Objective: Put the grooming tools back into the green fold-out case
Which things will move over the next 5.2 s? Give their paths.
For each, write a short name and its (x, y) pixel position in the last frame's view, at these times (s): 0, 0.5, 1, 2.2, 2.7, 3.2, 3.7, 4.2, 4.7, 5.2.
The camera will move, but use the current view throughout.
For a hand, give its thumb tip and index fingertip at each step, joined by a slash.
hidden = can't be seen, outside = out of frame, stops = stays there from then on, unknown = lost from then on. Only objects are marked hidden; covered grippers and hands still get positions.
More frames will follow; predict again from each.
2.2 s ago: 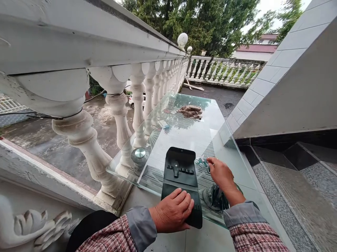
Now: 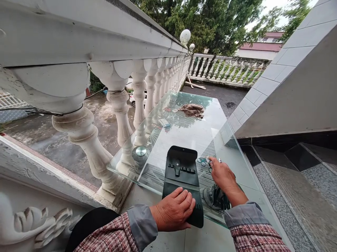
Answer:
green nail clipper: hidden hidden hidden hidden hidden (220, 167) (220, 167) (213, 162) (212, 162) (208, 164)
right hand: (212, 163)/(209, 159) (210, 163)/(205, 158) (211, 163)/(208, 157) (202, 165)/(198, 159) (206, 169)/(200, 167) (234, 168)/(230, 166) (227, 170)/(224, 167) (214, 164)/(214, 162) (210, 163)/(210, 160) (208, 169)/(203, 167)

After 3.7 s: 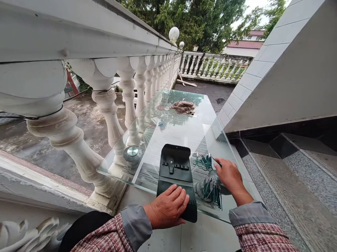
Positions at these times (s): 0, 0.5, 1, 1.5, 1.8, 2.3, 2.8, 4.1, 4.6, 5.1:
green fold-out case: (175, 181) (176, 181) (176, 181) (176, 181) (176, 181) (177, 181) (177, 180) (173, 169) stops
green nail clipper: (210, 161) (203, 158) (202, 158) (199, 159) (198, 158) (204, 159) stops
right hand: (216, 164)/(214, 161) (204, 159)/(204, 157) (200, 159)/(201, 155) (199, 164)/(194, 163) (198, 163)/(195, 159) (206, 158)/(202, 155) (207, 162)/(202, 156) (221, 183)/(218, 184) (212, 186)/(206, 191) (208, 184)/(202, 186)

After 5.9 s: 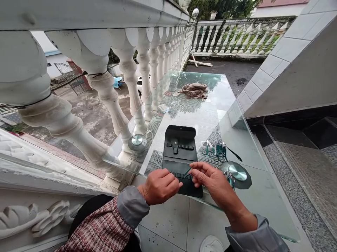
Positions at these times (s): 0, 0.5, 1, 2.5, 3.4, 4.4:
dark green tweezers: (188, 172) (180, 164) (169, 162) (166, 167) (163, 171) (165, 167)
left hand: (181, 184)/(171, 188) (183, 204)/(185, 196) (183, 204)/(184, 196) (183, 205)/(183, 198) (183, 204)/(184, 198) (182, 201)/(185, 197)
right hand: (192, 169)/(190, 167) (186, 153)/(187, 151) (170, 152)/(170, 150) (166, 159)/(164, 161) (166, 163)/(157, 162) (219, 160)/(219, 161)

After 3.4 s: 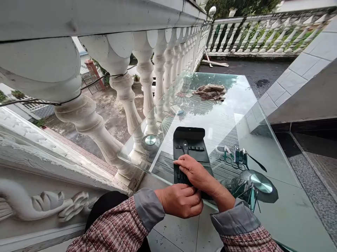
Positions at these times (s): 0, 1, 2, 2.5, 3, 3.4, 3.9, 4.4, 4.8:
silver nail file with green handle: hidden hidden (249, 203) (246, 210) (214, 203) (212, 179) (210, 172) (188, 162) (185, 164)
left hand: (199, 209)/(200, 203) (199, 206)/(202, 202) (203, 203)/(207, 200) (203, 203)/(207, 200) (215, 212)/(202, 198) (199, 193)/(195, 190) (202, 201)/(200, 193) (201, 207)/(202, 199) (202, 209)/(202, 198)
right hand: (182, 165)/(172, 163) (242, 167)/(241, 167) (242, 218)/(239, 206) (246, 221)/(236, 216) (228, 209)/(214, 201) (222, 182)/(219, 176) (210, 167)/(211, 163) (188, 155)/(187, 151) (186, 155)/(184, 151)

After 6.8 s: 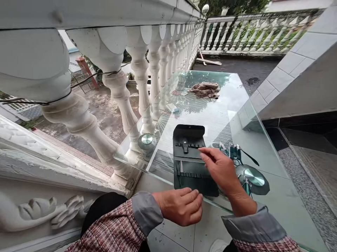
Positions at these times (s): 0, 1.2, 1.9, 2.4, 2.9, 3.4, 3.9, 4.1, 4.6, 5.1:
green cuticle pusher with silver tip: hidden hidden (241, 197) (238, 201) (232, 202) (226, 202) (219, 202) (211, 194) (205, 195) (218, 166)
left hand: (199, 218)/(200, 207) (202, 200)/(205, 196) (202, 200)/(206, 195) (202, 200)/(206, 196) (203, 201)/(206, 195) (203, 201)/(206, 196) (209, 209)/(219, 204) (208, 209)/(216, 203) (206, 213)/(210, 204) (207, 210)/(212, 201)
right hand: (202, 153)/(199, 150) (237, 209)/(229, 197) (239, 212)/(233, 199) (238, 212)/(231, 207) (238, 212)/(231, 209) (241, 216)/(231, 211) (244, 246)/(220, 226) (228, 242)/(207, 227) (206, 182)/(204, 177) (222, 156)/(224, 155)

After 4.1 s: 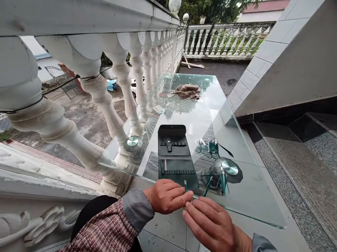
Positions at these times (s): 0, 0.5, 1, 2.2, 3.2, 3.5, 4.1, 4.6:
green cuticle pusher with silver tip: (186, 188) (183, 190) (195, 162) (181, 166) stops
right hand: (197, 228)/(182, 219) (184, 178)/(184, 174) (197, 152)/(201, 151) (181, 158)/(180, 161) (234, 174)/(231, 175) (233, 191)/(225, 185) (230, 193)/(219, 185) (219, 199)/(215, 189)

